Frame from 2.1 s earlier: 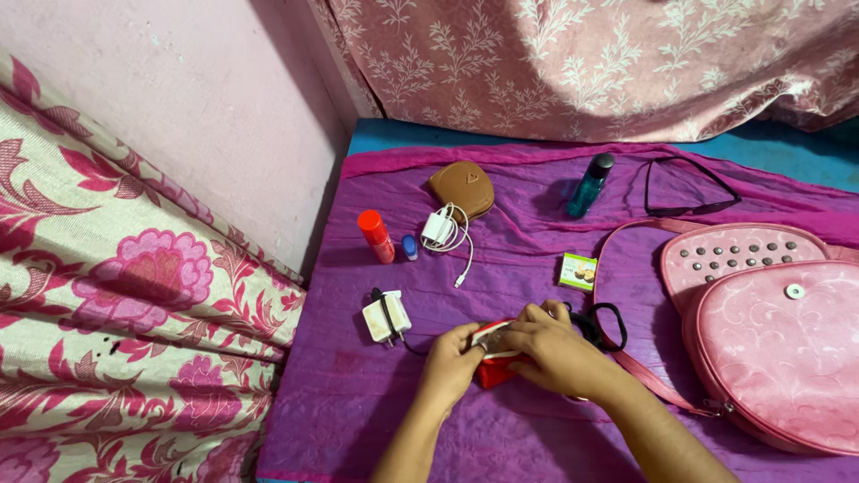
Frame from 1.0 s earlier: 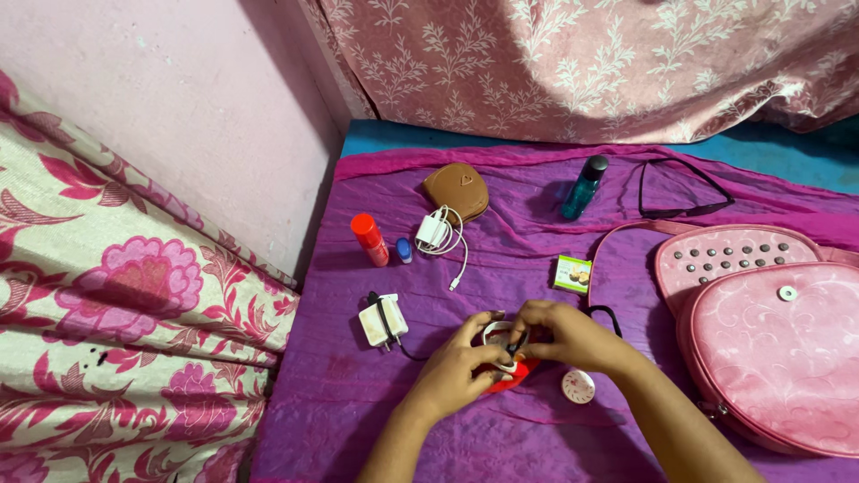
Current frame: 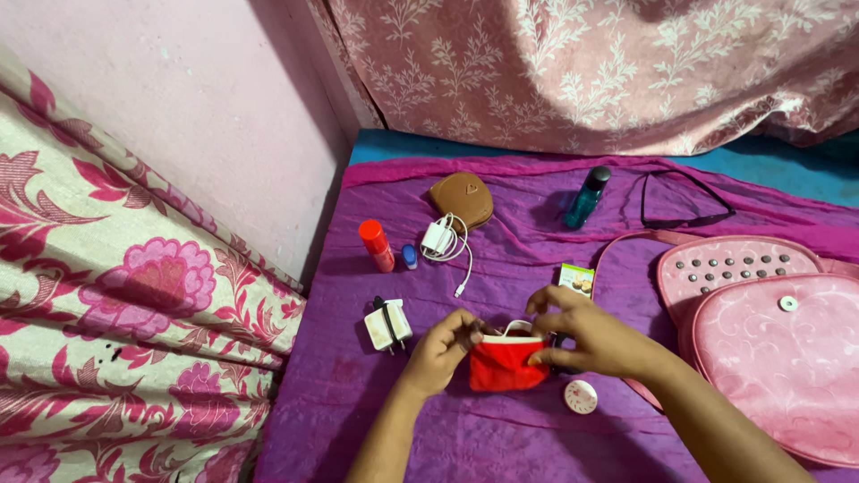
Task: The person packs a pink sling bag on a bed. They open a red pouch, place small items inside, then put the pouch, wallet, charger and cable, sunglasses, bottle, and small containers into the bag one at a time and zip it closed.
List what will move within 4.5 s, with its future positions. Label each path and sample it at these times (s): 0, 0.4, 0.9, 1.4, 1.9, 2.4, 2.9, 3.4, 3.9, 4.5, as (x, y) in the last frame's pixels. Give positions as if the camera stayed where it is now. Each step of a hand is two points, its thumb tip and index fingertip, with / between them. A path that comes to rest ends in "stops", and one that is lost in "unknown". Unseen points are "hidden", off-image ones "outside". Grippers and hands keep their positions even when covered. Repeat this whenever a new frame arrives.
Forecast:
red zip pouch: (507, 362) (514, 341) (516, 346) (508, 326) (513, 323) (481, 331) (497, 343) (531, 402) outside (843, 420)
pink sling bag: (776, 352) (776, 352) (776, 352) (776, 352) (776, 352) (776, 352) (776, 352) (776, 352) (776, 352) (764, 329)
left hand: (482, 333)/(483, 335) (487, 331)/(483, 330) (485, 312)/(481, 301) (516, 369)/(509, 324) (508, 352)/(504, 349) (438, 321)/(447, 319) (462, 336)/(469, 329) (516, 362)/(515, 344) (741, 462)/(763, 406) (708, 370)/(735, 346)
right hand: (536, 365)/(534, 341) (550, 347)/(547, 335) (542, 329)/(556, 326) (528, 346)/(524, 326) (532, 371)/(528, 363) (544, 314)/(542, 287) (507, 344)/(498, 338) (525, 415)/(515, 405) outside (772, 414)/(783, 402)

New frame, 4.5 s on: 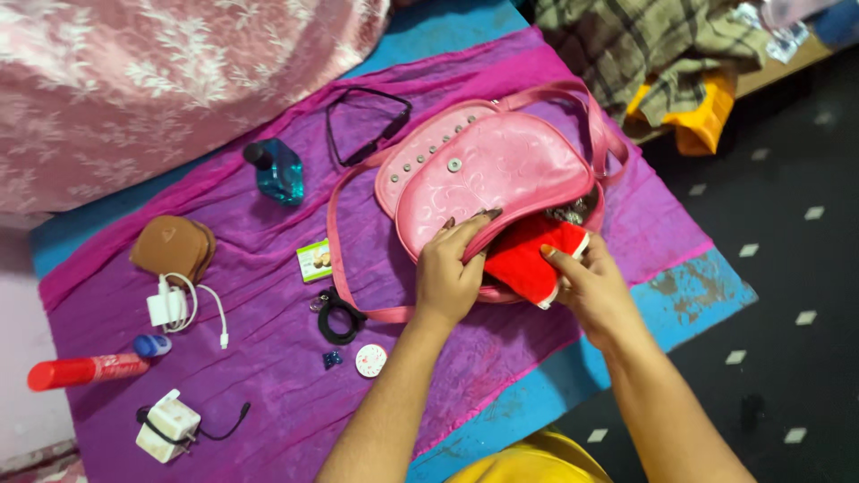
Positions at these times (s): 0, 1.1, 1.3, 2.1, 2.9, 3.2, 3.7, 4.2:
red zip pouch: (534, 258) (267, 473) (264, 448) stops
pink sling bag: (494, 190) (483, 199) (483, 199) (483, 199) (469, 182) (467, 179) (473, 186) (485, 201)
black hair tie: (346, 311) (346, 311) (346, 311) (431, 267) hidden hidden hidden hidden
black hair tie: (337, 321) (337, 321) (337, 321) (337, 321) (337, 321) (337, 321) (337, 321) (307, 315)
left hand: (478, 251)/(487, 216) (295, 384)/(287, 366) (313, 389)/(310, 371) (452, 331)/(471, 308) (429, 205)/(440, 154) (435, 210)/(445, 159) (448, 247)/(466, 211) (316, 302)/(303, 299)
right hand: (546, 247)/(554, 228) (362, 386)/(353, 365) (359, 334)/(360, 319) (493, 254)/(482, 247) (487, 203)/(474, 186) (489, 203)/(480, 189) (490, 232)/(482, 221) (432, 349)/(424, 337)

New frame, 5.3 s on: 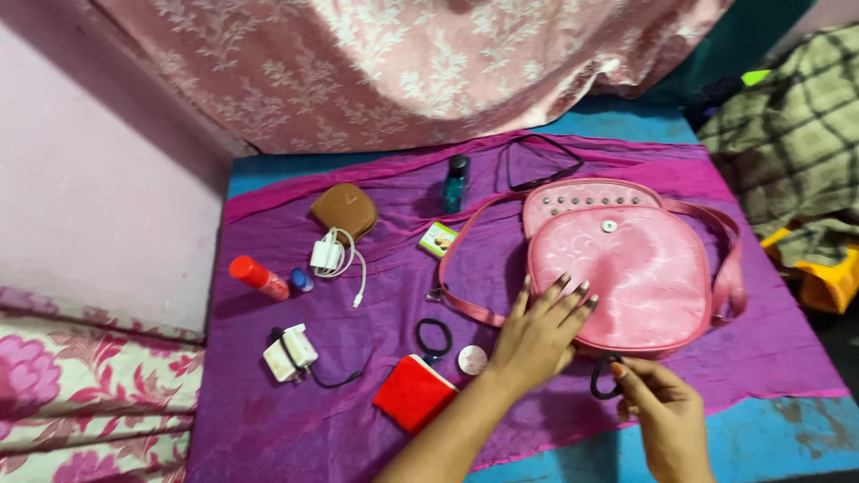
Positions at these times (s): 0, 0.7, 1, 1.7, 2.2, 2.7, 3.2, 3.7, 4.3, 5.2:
small round white container: (471, 360) (471, 360) (471, 360) (503, 369) (557, 378) (595, 369) (663, 391) (578, 313) hidden hidden
left hand: (571, 342)/(585, 301) (564, 325)/(577, 286) (436, 302)/(433, 281) (407, 330)/(409, 313) (472, 363)/(472, 343) (502, 384)/(508, 348) (579, 303)/(583, 271) (573, 297)/(580, 274) (431, 307)/(431, 292) (426, 356)/(424, 341)
right hand: (623, 373)/(617, 361) (614, 319)/(626, 314) (541, 384)/(541, 368) (511, 394)/(511, 352) (556, 395)/(552, 367) (600, 404)/(588, 373) (689, 397)/(676, 377) (592, 317)/(585, 301) (578, 369)/(578, 358) (471, 328)/(476, 315)

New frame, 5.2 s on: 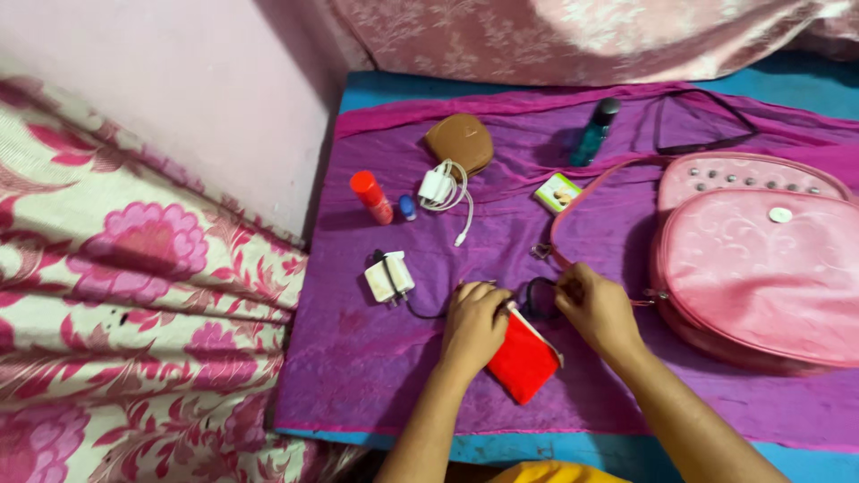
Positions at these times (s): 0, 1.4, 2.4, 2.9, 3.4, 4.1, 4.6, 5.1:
small translucent hair clip: (540, 251) (540, 251) (554, 248) (598, 248) (676, 318) (750, 381) (663, 345) (634, 339)
small dark purple hair clip: hidden hidden hidden (551, 247) (551, 247) (551, 247) (524, 246) (515, 256)
left hand: (506, 309)/(507, 294) (674, 329)/(690, 284) (465, 325)/(467, 303) (459, 326)/(457, 298) (567, 324)/(570, 300) (524, 245)/(526, 236) (520, 251)/(510, 238) (506, 259)/(495, 246)
right hand: (558, 292)/(565, 280) (718, 335)/(726, 338) (550, 258)/(553, 244) (613, 249)/(596, 232) (671, 326)/(658, 301) (738, 386)/(733, 364) (658, 346)/(652, 326) (642, 345)/(634, 334)

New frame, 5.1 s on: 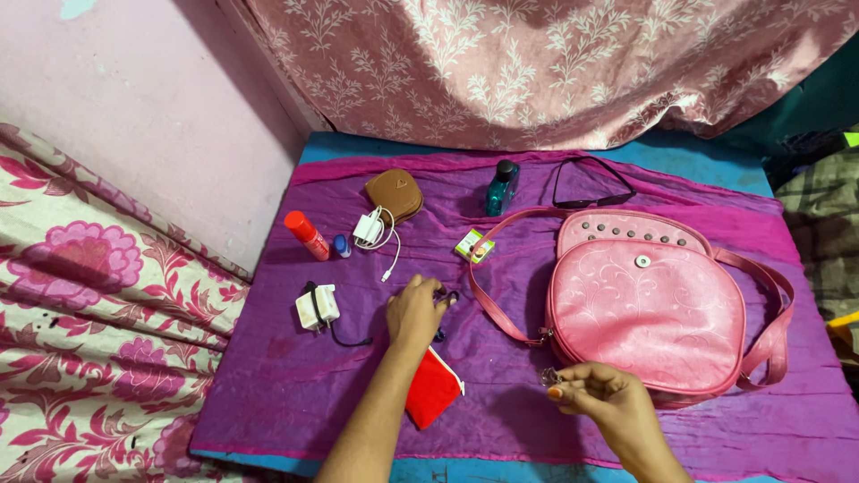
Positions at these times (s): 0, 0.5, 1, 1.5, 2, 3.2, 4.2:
small translucent hair clip: (549, 377) (556, 366) (523, 334) (583, 358) (669, 402) hidden hidden
small dark purple hair clip: (447, 297) (452, 291) (508, 332) (577, 357) (667, 400) hidden hidden
small blue hair clip: (439, 335) (439, 335) (439, 335) (439, 335) (439, 335) (439, 335) (557, 299)
left hand: (447, 302)/(438, 289) (462, 296)/(454, 286) (508, 336)/(493, 314) (533, 354)/(524, 316) (579, 325)/(584, 309) (416, 316)/(416, 302) (429, 312)/(425, 310)
right hand: (566, 388)/(561, 376) (574, 376)/(566, 368) (539, 341)/(532, 334) (594, 372)/(609, 355) (671, 415)/(677, 402) (478, 390)/(465, 371) (574, 316)/(581, 294)

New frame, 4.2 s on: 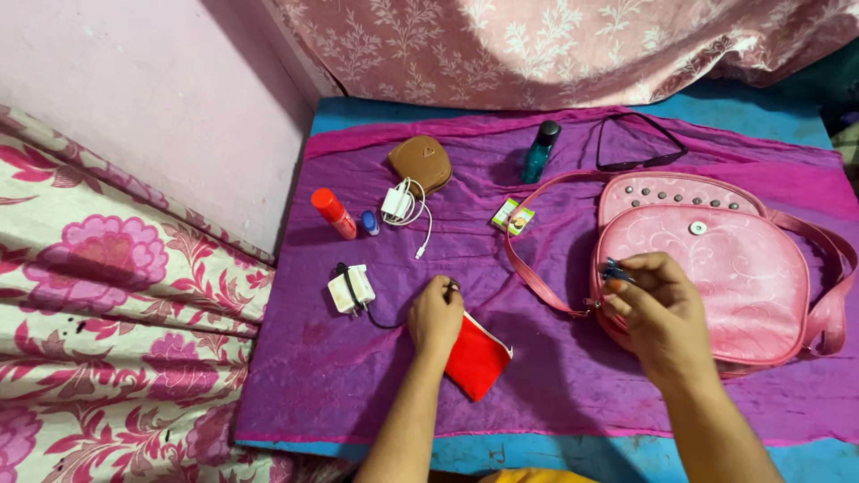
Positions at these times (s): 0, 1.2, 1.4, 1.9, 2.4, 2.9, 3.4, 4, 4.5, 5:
pink sling bag: (701, 276) (682, 268) (690, 271) (700, 277) (700, 277) (700, 277) (700, 277) (681, 263) (670, 267) (670, 281)
small green and white box: (511, 216) (511, 216) (511, 216) (511, 216) (530, 215) (548, 261) (699, 409) (679, 269) hidden hidden
left hand: (455, 285)/(450, 283) (611, 286)/(622, 263) (590, 322)/(589, 279) (465, 325)/(449, 314) (477, 321)/(463, 317) (468, 320)/(456, 310) (634, 344)/(664, 298) (658, 257)/(696, 229) (647, 319)/(684, 293) (699, 298)/(710, 258)
right hand: (620, 285)/(626, 262) (668, 331)/(668, 313) (668, 345)/(675, 329) (533, 320)/(525, 302) (528, 231)/(547, 192) (558, 278)/(566, 237) (722, 411)/(727, 399) (692, 280)/(701, 253) (607, 257)/(611, 237) (620, 375)/(622, 351)

